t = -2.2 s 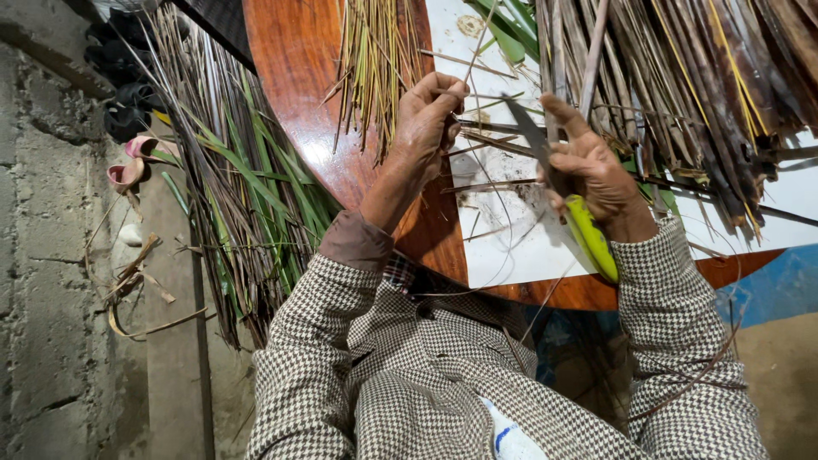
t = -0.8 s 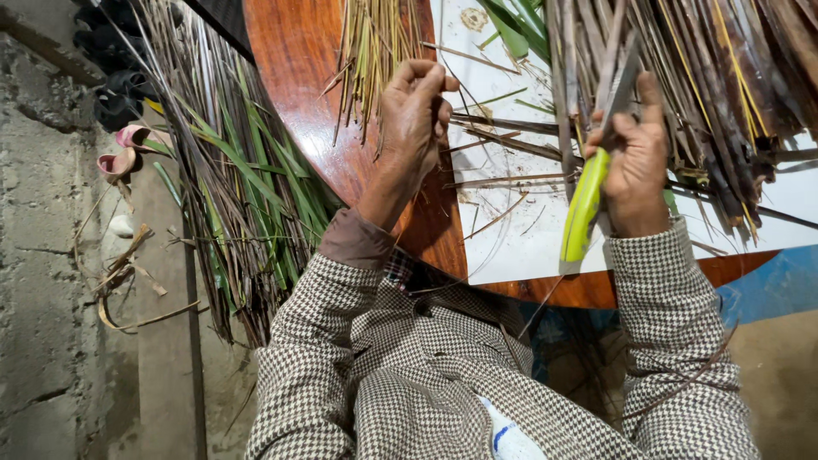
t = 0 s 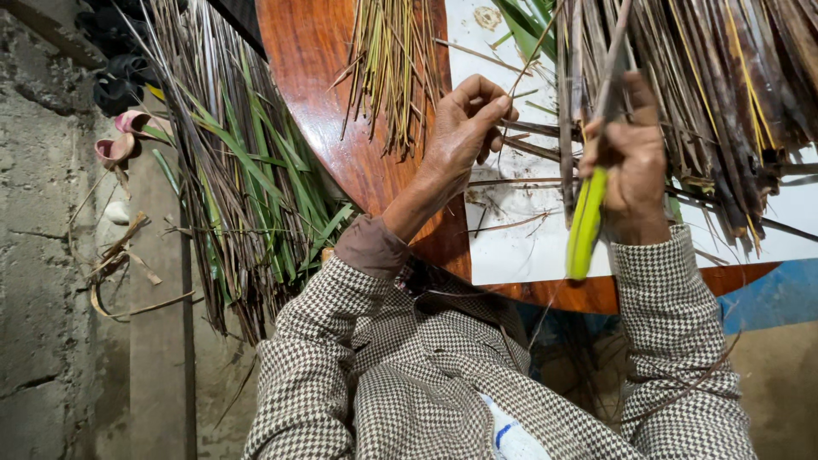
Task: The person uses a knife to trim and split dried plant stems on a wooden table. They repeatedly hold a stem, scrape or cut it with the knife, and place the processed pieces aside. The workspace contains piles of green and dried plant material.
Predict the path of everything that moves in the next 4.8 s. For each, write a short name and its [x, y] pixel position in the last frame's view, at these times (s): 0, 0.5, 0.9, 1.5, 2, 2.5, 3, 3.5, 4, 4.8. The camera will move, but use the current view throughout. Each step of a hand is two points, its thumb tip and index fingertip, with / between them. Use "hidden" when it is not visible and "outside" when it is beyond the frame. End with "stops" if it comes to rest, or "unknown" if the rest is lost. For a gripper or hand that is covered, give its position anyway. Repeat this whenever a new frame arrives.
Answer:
knife with lime-green handle: [599, 161] [582, 190] [574, 199] [573, 200] [573, 202] [576, 201] [584, 194] [587, 192] [579, 197] [572, 201]
thin dried plant stem: [537, 51] [542, 59] [534, 49] [565, 51] [594, 76] [618, 94] [612, 105] [597, 117] [512, 106] [553, 69]
left hand: [508, 97]/[505, 104] [516, 106]/[511, 114] [506, 96]/[504, 106] [516, 114]/[519, 114] [531, 142]/[535, 132] [540, 162]/[552, 145] [512, 184]/[510, 189] [464, 216]/[460, 220] [488, 135]/[488, 143] [513, 113]/[514, 122]
right hand: [604, 118]/[625, 73] [571, 164]/[554, 149] [561, 179]/[546, 164] [563, 180]/[550, 164] [562, 176]/[548, 130] [561, 168]/[552, 145] [570, 161]/[561, 137] [576, 157]/[571, 136] [567, 165]/[560, 136] [559, 171]/[548, 139]

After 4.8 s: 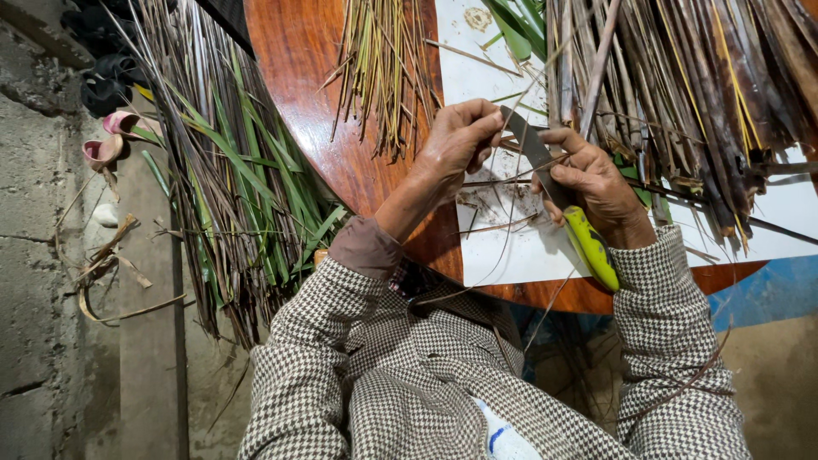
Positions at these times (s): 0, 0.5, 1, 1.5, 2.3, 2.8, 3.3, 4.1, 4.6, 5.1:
thin dried plant stem: [543, 69] [606, 95] [615, 96] [602, 109] [585, 117] [603, 95] [602, 91] [589, 121] [578, 152] [588, 103]
left hand: [504, 113]/[505, 123] [528, 153]/[536, 151] [516, 164]/[526, 157] [482, 189]/[483, 197] [468, 195]/[471, 210] [533, 157]/[539, 146] [543, 157]/[542, 151] [480, 217]/[476, 216] [490, 204]/[488, 205] [531, 155]/[539, 149]
right hand: [551, 171]/[539, 139] [555, 169]/[543, 135] [548, 176]/[538, 151] [559, 171]/[549, 145] [555, 165]/[547, 141] [558, 167]/[547, 136] [557, 170]/[548, 139] [564, 166]/[560, 142] [568, 161]/[564, 137] [560, 173]/[552, 143]

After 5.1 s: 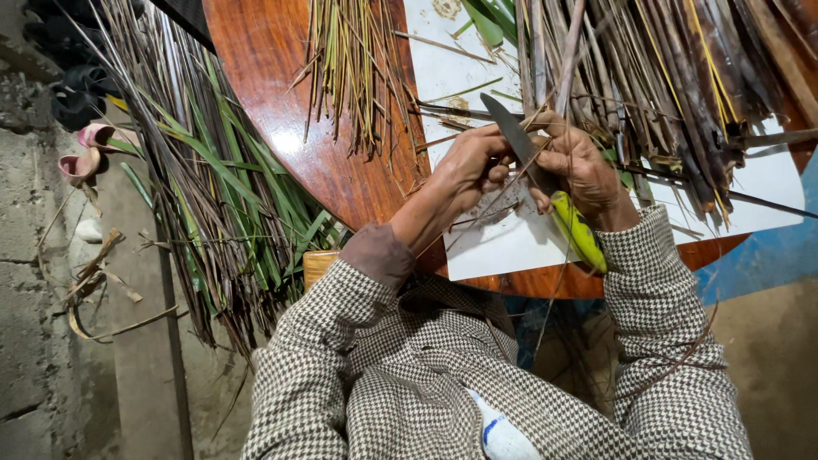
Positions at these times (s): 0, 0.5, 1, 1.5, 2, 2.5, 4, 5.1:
knife with lime-green handle: [550, 188] [554, 189] [555, 187] [562, 181] [568, 174] [556, 179] [548, 182] [548, 186]
thin dried plant stem: [560, 87] [563, 101] [544, 149] [528, 180] [559, 143] [567, 90] [563, 94] [559, 75]
left hand: [508, 143]/[516, 136] [502, 160]/[504, 163] [457, 209]/[457, 215] [440, 250]/[438, 253] [493, 175]/[499, 183] [519, 142]/[513, 146] [505, 161]/[504, 168] [496, 154]/[498, 156]
right hand: [537, 159]/[527, 130] [539, 160]/[534, 132] [539, 155]/[535, 133] [549, 143]/[546, 122] [558, 134]/[558, 110] [541, 144]/[538, 114] [535, 148]/[531, 128] [532, 152]/[525, 132]

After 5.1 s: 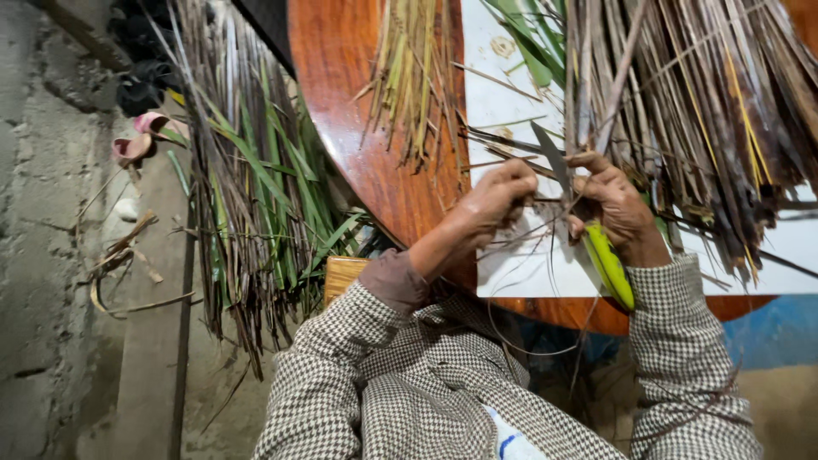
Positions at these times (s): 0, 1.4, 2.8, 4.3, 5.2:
knife with lime-green handle: [584, 218] [559, 217] [528, 195] [562, 172] [526, 189]
thin dried plant stem: [607, 118] [559, 165] [518, 157] [528, 154] [501, 150]
left hand: [538, 182]/[539, 184] [513, 190]/[507, 191] [495, 172]/[491, 174] [493, 174]/[495, 180] [498, 125]/[489, 85]
right hand: [572, 185]/[568, 166] [537, 202]/[545, 167] [496, 168]/[498, 132] [538, 139]/[547, 114] [502, 153]/[504, 118]

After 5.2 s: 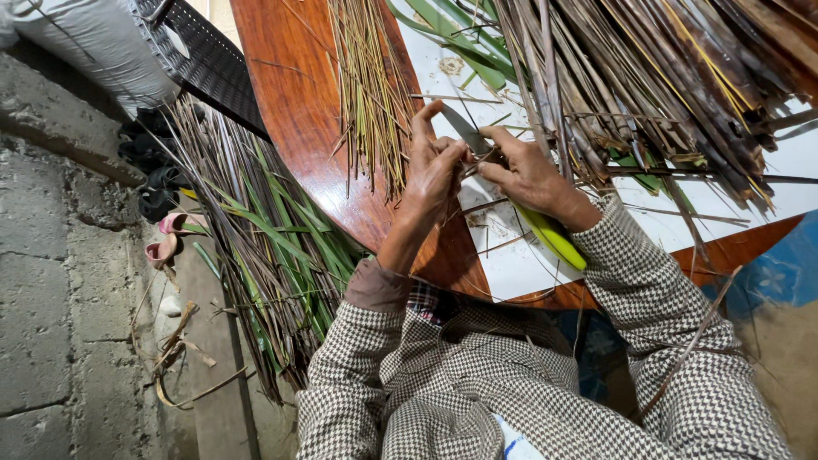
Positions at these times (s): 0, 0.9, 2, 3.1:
knife with lime-green handle: [511, 189] [509, 173] [536, 158] [541, 141]
left hand: [464, 141]/[445, 108] [476, 128]/[485, 145] [479, 173]/[484, 171] [429, 128]/[436, 134]
right hand: [478, 164]/[471, 132] [476, 164]/[477, 127] [515, 111]/[513, 91] [522, 111]/[514, 86]

